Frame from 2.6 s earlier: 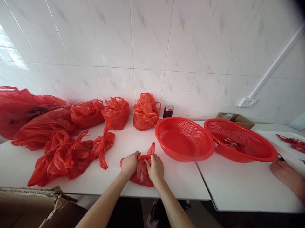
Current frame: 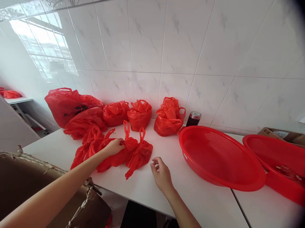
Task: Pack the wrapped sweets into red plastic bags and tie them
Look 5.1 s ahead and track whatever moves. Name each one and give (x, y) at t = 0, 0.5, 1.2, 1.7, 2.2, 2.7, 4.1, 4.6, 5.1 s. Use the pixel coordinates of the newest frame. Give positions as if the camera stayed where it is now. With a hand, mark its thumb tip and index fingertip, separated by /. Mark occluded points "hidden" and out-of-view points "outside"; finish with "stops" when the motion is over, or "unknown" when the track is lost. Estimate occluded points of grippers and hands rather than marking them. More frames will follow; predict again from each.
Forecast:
knotted red plastic bag of sweets: (126, 150) (121, 152) (122, 154) (118, 158) (123, 157) stops
knotted red plastic bag of sweets: (141, 155) (146, 158) (131, 162) (137, 157) (141, 155) stops
knotted red plastic bag of sweets: (81, 156) (81, 156) (81, 159) (97, 153) (94, 150) (53, 131) outside (16, 193) (1, 187)
knotted red plastic bag of sweets: (94, 149) (94, 149) (94, 149) (106, 147) (106, 144) (92, 156) (92, 156) (92, 156) (90, 157)
left hand: (126, 147)/(125, 147) (120, 149)/(121, 149) (99, 142)/(93, 139) (108, 143)/(110, 137) (105, 143)/(98, 138) (63, 125)/(66, 123) outside (8, 178)/(8, 177) (87, 147)/(79, 151)
right hand: (152, 163)/(151, 161) (151, 153)/(149, 151) (137, 152)/(137, 146) (122, 164)/(123, 150) (130, 160)/(130, 152) (133, 160)/(132, 154) (129, 161)/(130, 156) stops

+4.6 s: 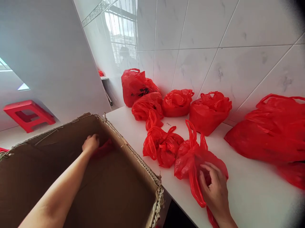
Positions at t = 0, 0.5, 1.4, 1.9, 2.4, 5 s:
knotted red plastic bag of sweets: (103, 149) (106, 156) (106, 156) (106, 156) (106, 156) hidden
knotted red plastic bag of sweets: (153, 142) (152, 144) (98, 134) (102, 150) (105, 159) (105, 159)
left hand: (99, 135)/(99, 134) (154, 134)/(146, 134) (94, 115)/(101, 114) unknown

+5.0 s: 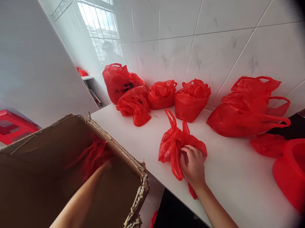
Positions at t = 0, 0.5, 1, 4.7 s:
knotted red plastic bag of sweets: (172, 146) (172, 146) (156, 124) hidden
knotted red plastic bag of sweets: (195, 152) (195, 152) (195, 152) (187, 158)
right hand: (183, 155)/(180, 150) (180, 157)/(176, 150) (183, 157)/(179, 150) (192, 154)/(191, 149)

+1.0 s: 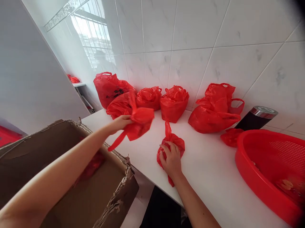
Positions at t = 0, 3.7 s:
right hand: (163, 152)/(160, 146) (170, 148)/(169, 144)

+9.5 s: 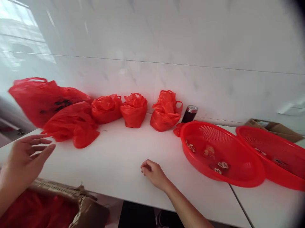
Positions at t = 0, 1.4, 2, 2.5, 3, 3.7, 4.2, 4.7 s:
open red plastic bag: (165, 108) (165, 108) (162, 100) (146, 161) (152, 163) (161, 174) (157, 177) (163, 181)
right hand: (145, 168)/(142, 170) (225, 174)/(221, 178) (216, 148)/(210, 149) (168, 166)/(166, 160) (191, 167)/(189, 166) (174, 193)/(166, 170) (177, 181)/(168, 177) (187, 202)/(173, 167)

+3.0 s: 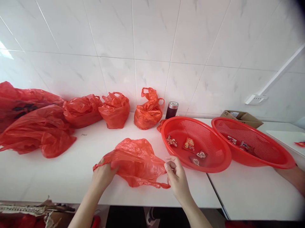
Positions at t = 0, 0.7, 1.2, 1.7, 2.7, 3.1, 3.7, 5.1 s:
open red plastic bag: (135, 163) (145, 173) (140, 177) (147, 180) (153, 188) (153, 181) (153, 180) (153, 182)
red sweet packet with round motifs: (172, 141) (172, 141) (172, 141) (172, 141) (172, 141) (172, 140) (153, 170) (152, 178)
red and gold sweet packet: (189, 144) (189, 144) (189, 144) (189, 144) (189, 144) (189, 144) (189, 144) (155, 172)
left hand: (118, 166)/(118, 164) (138, 181)/(143, 168) (129, 177)/(129, 174) (140, 187)/(143, 173) (132, 173)/(134, 163) (128, 176)/(133, 162) (136, 173)/(138, 156) (132, 176)/(134, 166)
right hand: (166, 163)/(165, 161) (153, 189)/(146, 169) (153, 178)/(145, 176) (166, 195)/(154, 164) (172, 141)/(166, 136) (173, 147)/(169, 142) (152, 179)/(151, 169) (162, 167)/(152, 159)

